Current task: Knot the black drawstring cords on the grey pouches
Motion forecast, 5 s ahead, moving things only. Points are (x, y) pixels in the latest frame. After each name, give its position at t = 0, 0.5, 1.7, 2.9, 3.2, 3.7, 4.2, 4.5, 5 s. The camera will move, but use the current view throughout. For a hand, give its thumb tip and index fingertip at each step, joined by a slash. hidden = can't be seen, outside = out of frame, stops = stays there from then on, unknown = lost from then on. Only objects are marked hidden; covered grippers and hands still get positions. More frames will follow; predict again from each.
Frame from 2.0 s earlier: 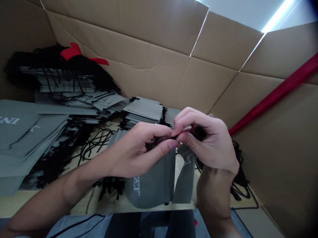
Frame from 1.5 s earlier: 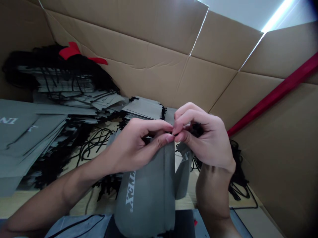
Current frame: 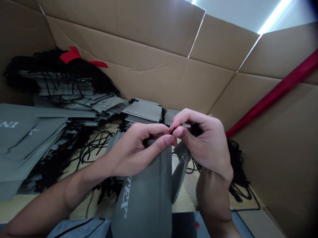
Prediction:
grey INTEX drawstring pouch: (145, 190) (139, 193) (159, 192) (148, 195) (145, 195) (147, 198) (153, 193) (152, 193) (134, 194)
grey INTEX drawstring pouch: (180, 169) (176, 167) (190, 174) (192, 180) (184, 172) (188, 181) (191, 189) (208, 200) (194, 171)
left hand: (176, 138)/(172, 149) (174, 140)/(168, 154) (182, 152)/(167, 159) (178, 146)/(154, 156) (176, 147)/(151, 157) (181, 154)/(173, 161) (175, 148)/(160, 163) (174, 151)/(160, 166) (174, 132)/(168, 151)
right hand: (166, 134)/(172, 135) (164, 131)/(174, 138) (171, 132)/(172, 134) (172, 139)/(171, 128) (166, 134)/(174, 136) (169, 152)/(169, 145) (166, 140)/(170, 145) (168, 142)/(171, 145) (205, 112)/(192, 131)

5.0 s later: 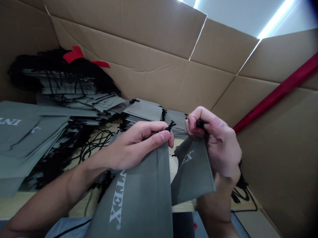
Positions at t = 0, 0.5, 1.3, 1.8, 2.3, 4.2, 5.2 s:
grey INTEX drawstring pouch: (137, 192) (149, 188) (151, 131) (149, 162) (144, 163) (156, 175) (151, 176)
grey INTEX drawstring pouch: (194, 171) (198, 169) (178, 170) (176, 172) (176, 173) (176, 180) (174, 181)
left hand: (175, 133)/(169, 151) (172, 124)/(164, 146) (154, 109)/(148, 87) (168, 134)/(171, 134) (178, 136)/(171, 126) (157, 144)/(156, 148) (157, 138)/(160, 140)
right hand: (205, 114)/(193, 132) (195, 124)/(186, 127) (172, 127)/(175, 132) (173, 127)/(176, 124) (174, 125)/(186, 119) (172, 146)/(167, 143) (169, 146)/(166, 142)

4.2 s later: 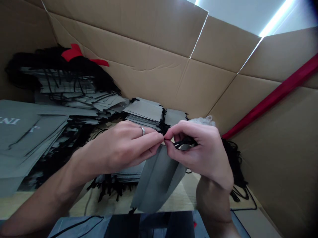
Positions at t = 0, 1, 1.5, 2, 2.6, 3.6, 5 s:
grey INTEX drawstring pouch: (157, 175) (151, 176) (149, 179) (153, 172) (154, 183) (158, 150) (145, 175)
grey INTEX drawstring pouch: (176, 180) (175, 181) (172, 183) (172, 183) (172, 183) (175, 164) (189, 179)
left hand: (158, 144)/(157, 148) (158, 138)/(160, 140) (159, 141)/(158, 142) (159, 140)/(153, 150) (158, 144)/(157, 147) (172, 137)/(171, 142) (170, 145)/(164, 154)
right hand: (173, 146)/(167, 143) (170, 146)/(167, 142) (169, 144)/(168, 141) (170, 138)/(169, 137) (172, 145)/(170, 149) (179, 136)/(189, 130) (178, 135)/(181, 138)

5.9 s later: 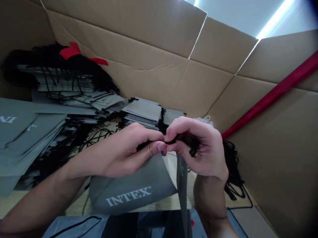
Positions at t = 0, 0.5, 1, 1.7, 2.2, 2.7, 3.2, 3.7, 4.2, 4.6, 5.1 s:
grey INTEX drawstring pouch: (134, 182) (136, 190) (135, 198) (139, 196) (142, 198) (142, 197) (151, 200) (136, 186) (135, 188) (141, 186) (142, 178)
grey INTEX drawstring pouch: (182, 182) (185, 185) (192, 188) (187, 183) (187, 185) (188, 189) (194, 183) (191, 183) (189, 184) (191, 184) (192, 188)
left hand: (166, 147)/(158, 160) (167, 155)/(149, 168) (165, 151)/(148, 166) (171, 146)/(151, 162) (169, 157)/(149, 172) (168, 156)/(153, 170) (169, 148)/(158, 162) (168, 134)/(161, 149) (170, 139)/(166, 151) (170, 139)/(157, 151) (168, 137)/(160, 148)
right hand: (168, 148)/(168, 144) (166, 149)/(169, 151) (166, 150)/(168, 132) (169, 137)/(175, 138) (173, 146)/(170, 137) (163, 157)/(170, 148) (168, 136)/(171, 130) unknown

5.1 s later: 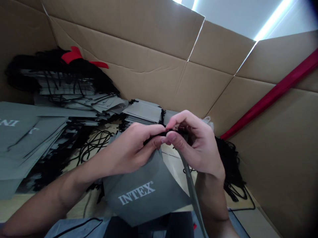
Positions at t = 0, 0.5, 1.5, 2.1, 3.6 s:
grey INTEX drawstring pouch: (143, 180) (145, 172) (137, 189) (148, 173) (155, 111)
grey INTEX drawstring pouch: (193, 188) (186, 182) (177, 172) (180, 173) (201, 175)
left hand: (169, 139)/(160, 150) (171, 138)/(160, 151) (169, 142)/(159, 157) (169, 142)/(165, 158) (135, 93)/(125, 98)
right hand: (161, 143)/(169, 133) (163, 135)/(171, 134) (165, 136)/(165, 134) (164, 141)/(164, 140) (176, 146)/(185, 138)

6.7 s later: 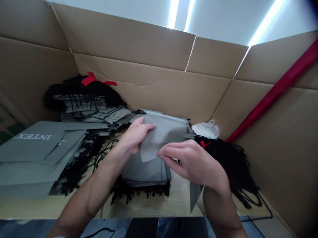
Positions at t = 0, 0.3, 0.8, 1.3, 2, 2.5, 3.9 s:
grey INTEX drawstring pouch: (161, 134) (161, 131) (170, 157) (168, 161) (170, 151) (173, 167) (176, 166)
grey INTEX drawstring pouch: (195, 192) (197, 166) (207, 183) (189, 155) (185, 147) (186, 158) (182, 152)
left hand: (166, 121)/(158, 123) (153, 124)/(149, 118) (170, 135)/(175, 128) (175, 132)/(176, 130) (172, 129)/(174, 128) (166, 138)/(174, 137) (168, 140)/(169, 138)
right hand: (161, 158)/(162, 163) (185, 127)/(194, 108) (172, 134)/(169, 128) (175, 129)/(180, 124) (176, 130)/(174, 129) (174, 136)/(174, 136) (175, 137)/(177, 137)

